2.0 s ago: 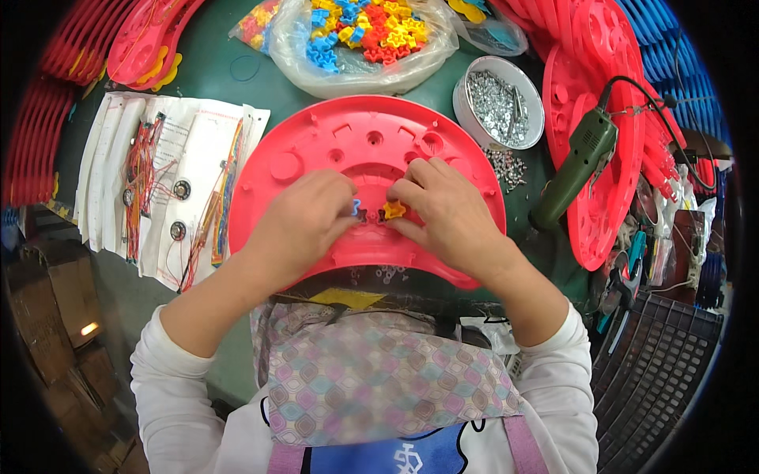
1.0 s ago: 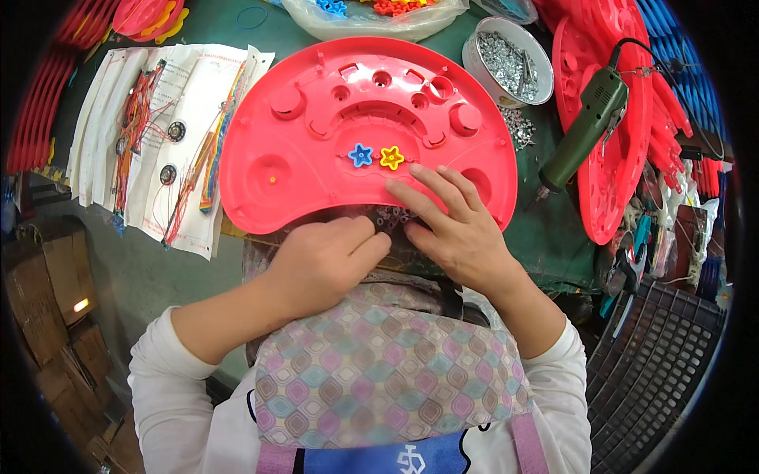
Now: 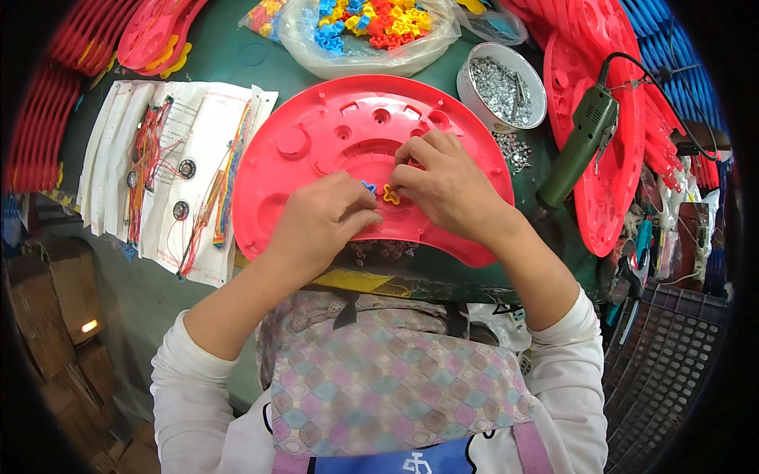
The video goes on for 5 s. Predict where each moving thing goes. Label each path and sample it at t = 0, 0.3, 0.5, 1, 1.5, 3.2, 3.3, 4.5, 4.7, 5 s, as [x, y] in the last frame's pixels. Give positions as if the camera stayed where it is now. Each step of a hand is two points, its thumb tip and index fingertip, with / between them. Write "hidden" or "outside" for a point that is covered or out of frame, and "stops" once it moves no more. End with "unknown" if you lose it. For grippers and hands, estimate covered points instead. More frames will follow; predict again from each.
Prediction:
green electric screwdriver: [581, 145] [581, 145] [581, 145] [581, 145] [579, 138] [496, 274] [501, 279] [528, 292] [533, 296] [549, 265]
left hand: [373, 217]/[367, 206] [366, 210]/[366, 198] [365, 207]/[366, 197] [354, 188]/[354, 178] [352, 189]/[354, 181] [363, 194]/[364, 182] [366, 202]/[368, 188] [363, 240]/[360, 234] [366, 251]/[361, 239] [221, 217]/[212, 213]
right hand: [404, 192]/[401, 186] [402, 189]/[395, 183] [397, 186]/[397, 179] [540, 147]/[564, 131] [552, 159]/[594, 146] [512, 332]/[443, 196] [517, 337]/[451, 200] [573, 377]/[498, 173] [567, 389]/[513, 183] [601, 347]/[535, 166]

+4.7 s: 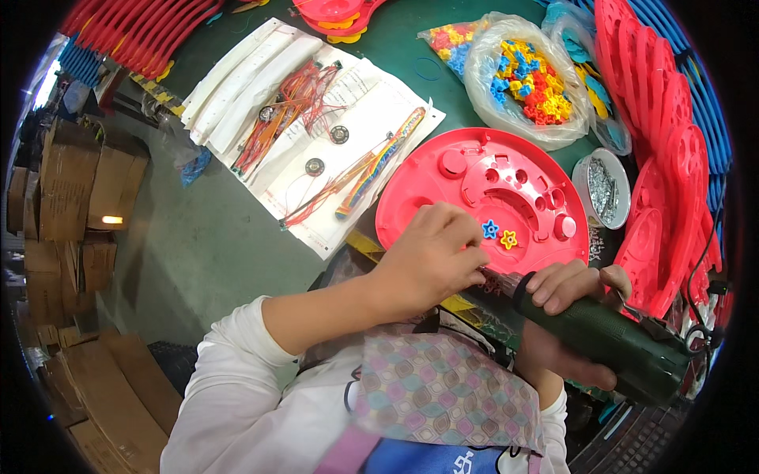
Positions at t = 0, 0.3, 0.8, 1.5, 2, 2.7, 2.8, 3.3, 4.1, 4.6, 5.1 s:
pink plastic toy housing: [496, 209] [496, 209] [496, 209] [496, 209] [496, 209] [496, 209] [496, 209] [496, 209] [510, 196] stops
green electric screwdriver: [602, 334] [609, 323] [609, 324] [622, 339] [632, 333] [631, 289] [629, 285] [629, 284] [590, 303] [583, 314] [629, 291]
orange circuit board with wires: hidden hidden [354, 161] [357, 153] [467, 139] [494, 237] [496, 238] [500, 239] [511, 223] stops
left hand: [475, 276]/[481, 264] [353, 194]/[345, 186] [340, 183]/[325, 175] [348, 166]/[334, 163] [443, 181]/[437, 166] [479, 238]/[487, 228] [481, 240]/[486, 231] [486, 237]/[491, 229] [499, 222]/[504, 213] [501, 217]/[508, 210] [496, 239]/[507, 226]
right hand: [601, 410]/[611, 259] [625, 389]/[619, 255] [622, 387]/[609, 252] [629, 389]/[624, 269] [639, 388]/[633, 269] [618, 352]/[614, 229] [621, 337]/[605, 225] [635, 344]/[610, 203] [565, 360]/[571, 236] [556, 374]/[564, 243] [634, 366]/[637, 228]

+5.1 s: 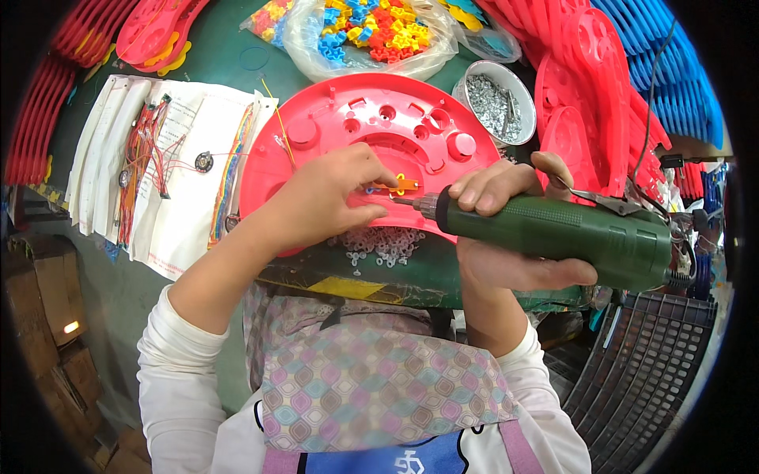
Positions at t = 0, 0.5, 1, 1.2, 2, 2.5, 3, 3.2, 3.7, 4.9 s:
green electric screwdriver: [551, 233] [540, 216] [518, 203] [506, 196] [510, 228] [467, 243] [551, 218] [551, 201] [513, 156] [471, 136]
orange circuit board with wires: [389, 185] [386, 185] [375, 187] [367, 188] [376, 173] stops
small round speaker: [232, 222] [232, 222] [232, 222] [232, 222] [232, 222] [232, 222] [232, 222] [232, 222] [232, 222] [213, 177]
left hand: [377, 208]/[384, 189] [379, 197]/[385, 179] [352, 188]/[351, 178] [346, 187]/[348, 179] [346, 175]/[343, 164] [321, 224]/[324, 205] [371, 200]/[379, 188] [373, 190]/[380, 179] [367, 178]/[365, 171] [224, 194]/[221, 170]
right hand: [595, 307]/[542, 143] [559, 299]/[502, 130] [544, 278]/[468, 115] [528, 261]/[437, 109] [567, 312]/[469, 116] [477, 308]/[413, 164] [593, 296]/[527, 125] [587, 278]/[512, 113] [496, 190]/[435, 95] [542, 148]/[369, 128]

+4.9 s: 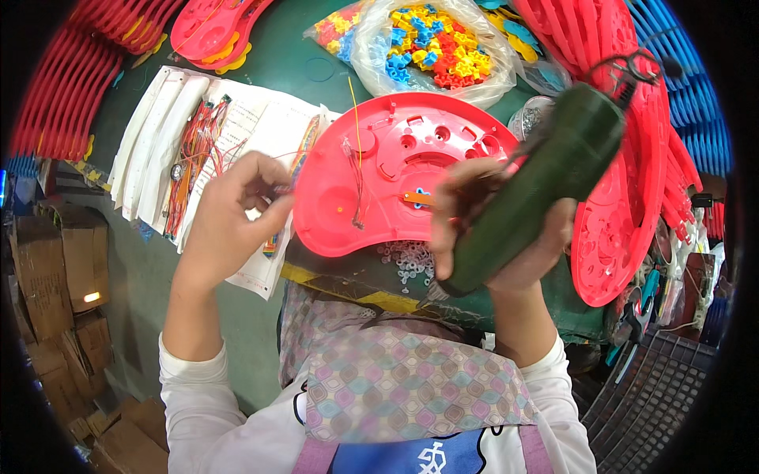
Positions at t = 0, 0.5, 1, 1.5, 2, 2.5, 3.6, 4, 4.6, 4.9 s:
green electric screwdriver: [534, 190] [538, 188] [558, 199] [607, 208] [639, 257] [617, 256] [627, 284] [621, 287] [620, 294] [609, 291]
small round speaker: [282, 190] [460, 139] [486, 160] [485, 148] [486, 149] [478, 152] [489, 152] stops
left hand: [288, 205]/[287, 181] [320, 165]/[324, 154] [488, 152]/[490, 146] [478, 149]/[485, 139] [472, 152]/[485, 140] [468, 152]/[477, 141] [503, 241]/[519, 228] [495, 245]/[501, 233] [491, 243]/[496, 232] [481, 238]/[490, 225]
right hand: [591, 207]/[444, 168] [569, 176]/[468, 168] [576, 200]/[501, 174] [626, 210]/[566, 171] [663, 280]/[640, 208] [624, 278]/[607, 204] [643, 345]/[647, 229] [633, 348]/[634, 231] [623, 357]/[630, 232] [605, 350]/[607, 232]

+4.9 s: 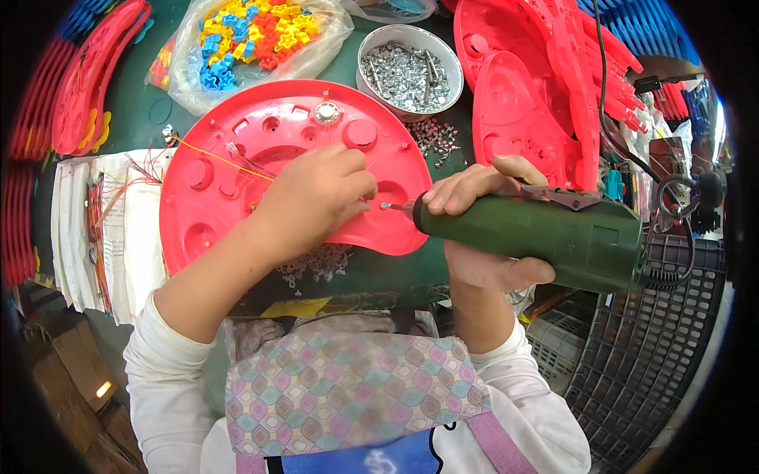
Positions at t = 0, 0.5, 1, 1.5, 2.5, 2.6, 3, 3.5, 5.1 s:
pink plastic toy housing: [293, 174] [293, 174] [293, 174] [293, 174] [288, 190] stops
green electric screwdriver: [530, 233] [514, 218] [532, 219] [312, 220] [175, 238] [171, 232] [432, 129] [540, 92] [493, 89]
small round speaker: [326, 113] [326, 113] [326, 113] [326, 113] [326, 113] [326, 113] [326, 113] hidden [333, 130]
left hand: [362, 210]/[362, 194] [368, 216]/[363, 200] [365, 210]/[360, 203] [210, 220]/[184, 204] [204, 235]/[183, 209] [204, 235]/[183, 209] [197, 247]/[163, 197] [379, 79]/[393, 72] [329, 139]/[320, 131]
right hand: [549, 314]/[503, 153] [525, 296]/[462, 162] [569, 311]/[474, 115] [430, 332]/[241, 119] [156, 306]/[163, 206] [137, 275]/[156, 202] [579, 176]/[380, 25] [514, 57]/[524, 49] [481, 71]/[455, 32]

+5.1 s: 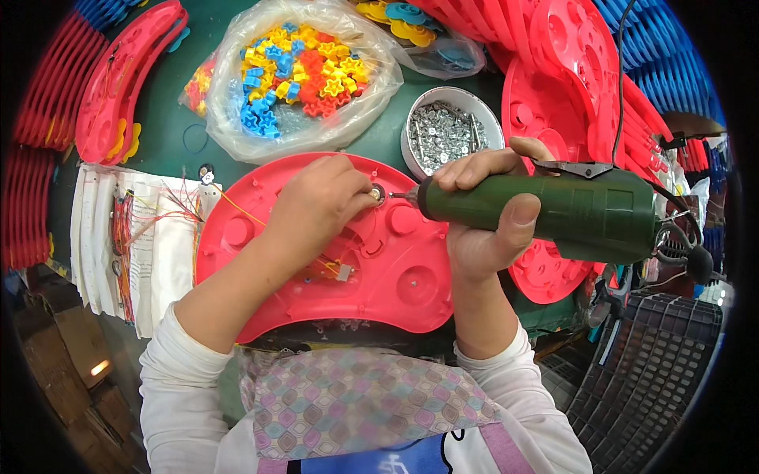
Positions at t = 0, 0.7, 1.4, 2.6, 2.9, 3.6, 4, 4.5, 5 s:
green electric screwdriver: [537, 210] [520, 204] [500, 208] [484, 200] [468, 191] [569, 278] [551, 247] [497, 269] [497, 269]
left hand: [369, 200]/[361, 191] [365, 199]/[369, 184] [360, 208]/[361, 188] [355, 205]/[350, 192] [356, 204]/[353, 192] [354, 202]/[353, 186] [265, 220]/[268, 208] [292, 254]/[284, 248] [304, 235]/[309, 224]
right hand: [533, 205]/[511, 127] [519, 207]/[481, 103] [532, 229]/[477, 108] [506, 206]/[466, 114] [490, 210]/[451, 118] [573, 280]/[554, 219] [538, 236]/[566, 218] [329, 252]/[323, 242] [319, 226]/[292, 215]

